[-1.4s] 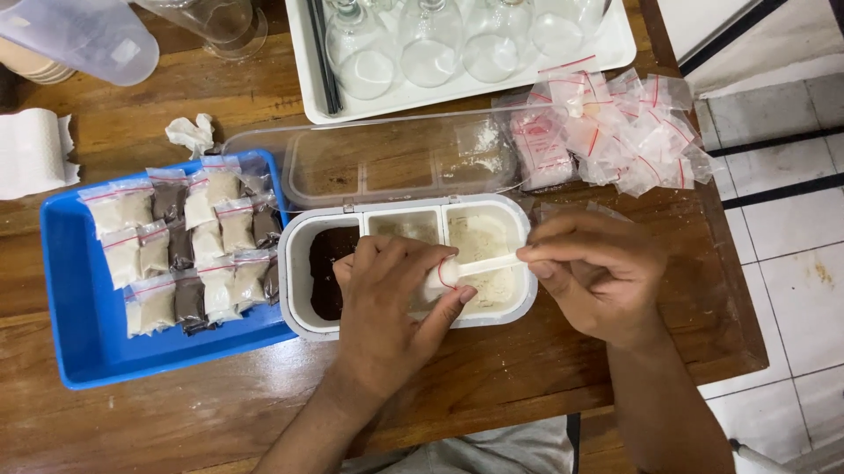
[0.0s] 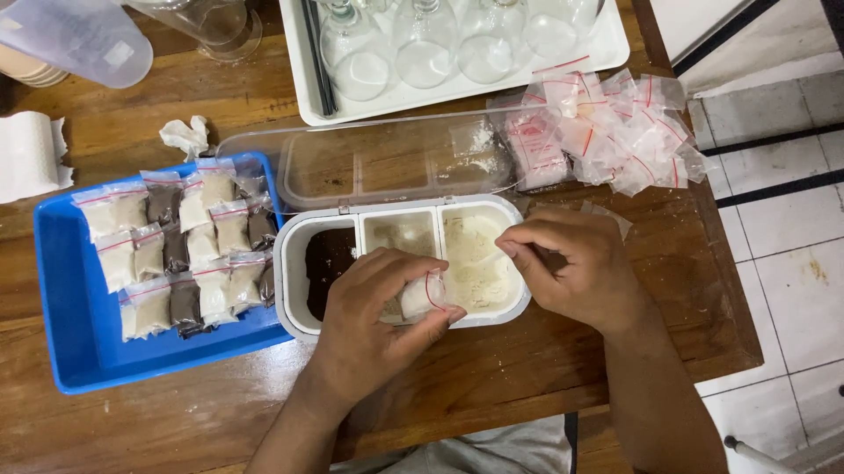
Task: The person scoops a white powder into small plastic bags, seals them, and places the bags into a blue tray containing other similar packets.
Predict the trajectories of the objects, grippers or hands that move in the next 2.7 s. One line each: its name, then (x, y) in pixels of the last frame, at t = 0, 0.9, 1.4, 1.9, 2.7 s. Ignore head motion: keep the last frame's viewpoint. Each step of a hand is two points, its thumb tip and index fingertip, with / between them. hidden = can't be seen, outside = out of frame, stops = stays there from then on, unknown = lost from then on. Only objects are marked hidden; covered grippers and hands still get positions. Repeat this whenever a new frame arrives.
small zip bag of white powder: (422, 295) (426, 293) (443, 287) (440, 289) (349, 308)
white plastic spoon: (491, 259) (511, 244) (517, 256) (491, 275) (506, 247)
left hand: (464, 310)/(443, 270) (463, 306)/(449, 264) (472, 299)/(454, 258) (475, 303)/(456, 259) (341, 332)/(392, 305)
right hand: (500, 241)/(503, 240) (545, 214)/(542, 210) (571, 213)/(562, 216) (533, 264)/(532, 258) (518, 248)/(516, 249)

